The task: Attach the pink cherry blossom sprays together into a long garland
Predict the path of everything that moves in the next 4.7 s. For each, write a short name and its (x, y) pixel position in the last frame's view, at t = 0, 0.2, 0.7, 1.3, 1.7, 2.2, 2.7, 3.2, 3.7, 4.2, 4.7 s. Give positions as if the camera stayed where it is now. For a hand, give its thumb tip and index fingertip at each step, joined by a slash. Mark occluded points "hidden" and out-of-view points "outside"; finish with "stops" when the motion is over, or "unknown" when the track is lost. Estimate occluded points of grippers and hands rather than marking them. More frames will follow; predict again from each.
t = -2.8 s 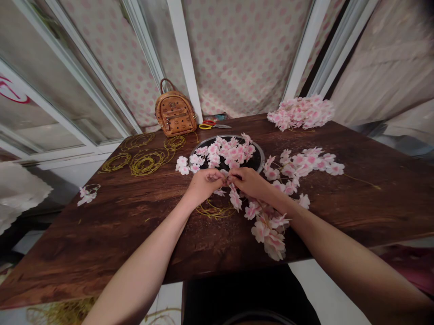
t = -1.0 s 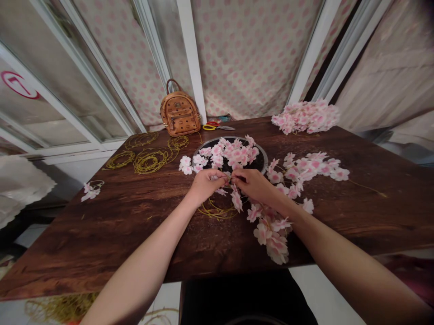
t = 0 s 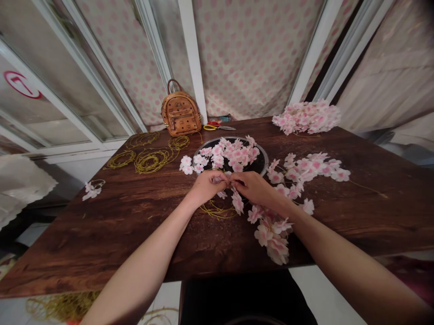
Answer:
pink cherry blossom garland: (266, 221) (265, 221) (265, 217) (266, 213) (267, 211) (266, 210) (268, 216) (268, 216) (269, 220) stops
coiled yellow-green vine: (218, 207) (218, 206) (218, 205) (221, 202) (219, 197) (205, 205) (204, 205) (203, 209) stops
left hand: (228, 183)/(230, 185) (229, 179)/(230, 182) (229, 176)/(232, 175) (226, 172)/(228, 169) (225, 172)/(229, 180) (225, 180)/(216, 192) (219, 168)/(221, 159) (221, 174)/(226, 175) (218, 178)/(222, 173) (217, 178)/(219, 178) (220, 174)/(227, 171)
right hand: (237, 183)/(237, 189) (236, 180)/(236, 185) (239, 176)/(234, 178) (241, 168)/(240, 174) (242, 165)/(246, 174) (244, 168)/(244, 172) (240, 175)/(236, 176) (237, 173)/(238, 179) (235, 182)/(236, 187) stops

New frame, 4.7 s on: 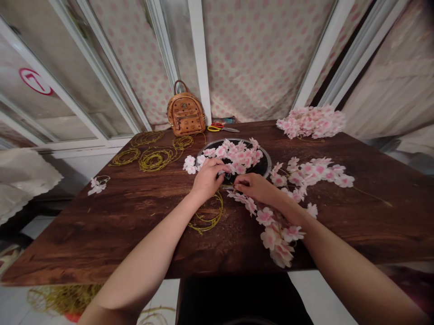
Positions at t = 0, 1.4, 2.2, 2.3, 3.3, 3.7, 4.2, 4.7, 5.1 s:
pink cherry blossom garland: (271, 223) (267, 223) (268, 224) (269, 225) (260, 217) (262, 221) stops
left hand: (223, 175)/(229, 173) (231, 172)/(229, 174) (230, 173)/(230, 173) (231, 173)/(230, 174) (222, 164)/(222, 167) (225, 168)/(225, 170) (224, 168)/(226, 168) (219, 170)/(219, 170) (220, 171)/(222, 175)
right hand: (237, 186)/(237, 191) (238, 177)/(237, 183) (239, 178)/(236, 183) (239, 178)/(236, 183) (230, 168)/(231, 171) (232, 171)/(232, 174) (235, 174)/(235, 178) (234, 178)/(234, 181) (235, 177)/(233, 181)

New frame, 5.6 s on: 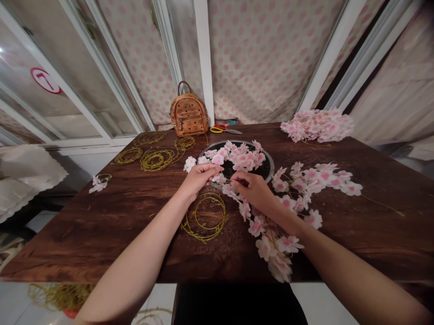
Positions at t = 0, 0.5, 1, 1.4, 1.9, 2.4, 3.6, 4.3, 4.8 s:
left hand: (223, 170)/(224, 170) (227, 171)/(228, 172) (231, 175)/(231, 175) (232, 176)/(232, 175) (232, 178)/(233, 177) (232, 181)/(232, 180) (231, 185)/(230, 184) (230, 182)/(229, 183) (223, 172)/(223, 177)
right hand: (235, 183)/(233, 187) (234, 181)/(236, 187) (235, 181)/(238, 186) (235, 181)/(239, 186) (235, 181)/(240, 187) (236, 182)/(239, 188) (235, 186)/(236, 190) (236, 184)/(237, 190) (240, 177)/(241, 183)

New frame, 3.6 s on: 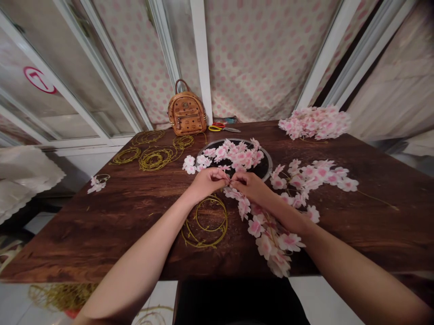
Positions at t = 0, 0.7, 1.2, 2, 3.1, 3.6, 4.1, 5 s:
pink cherry blossom garland: (264, 229) (265, 229) (264, 224) (267, 226) (275, 236) stops
coiled yellow-green vine: (205, 221) (206, 220) (209, 217) (213, 216) stops
small pale pink blossom sprig: (189, 164) (189, 164) (189, 164) (189, 164) (221, 168) (222, 169) (226, 173) (226, 174)
left hand: (230, 183)/(229, 182) (229, 180)/(228, 181) (222, 170)/(222, 175) (227, 175)/(228, 177) (213, 173)/(216, 167) (213, 176)/(218, 168) (217, 170)/(215, 163) (220, 170)/(222, 168)
right hand: (234, 183)/(235, 188) (235, 182)/(236, 187) (239, 175)/(240, 181) (237, 178)/(233, 180) (238, 187)/(237, 191) (238, 187)/(237, 192) (238, 187)/(237, 192) (239, 183)/(237, 186)

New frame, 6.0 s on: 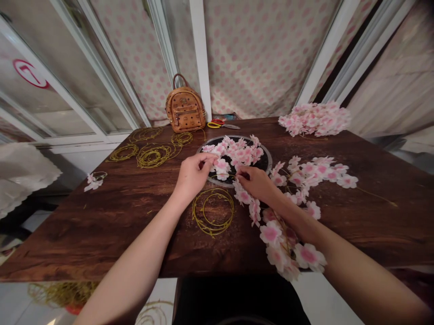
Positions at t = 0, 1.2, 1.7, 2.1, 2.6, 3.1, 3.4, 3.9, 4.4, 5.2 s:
left hand: (214, 160)/(219, 159) (233, 175)/(237, 176) (231, 171)/(231, 173) (231, 173)/(232, 174) (232, 173)/(234, 173) (233, 174)/(235, 174) (233, 175)/(234, 175) stops

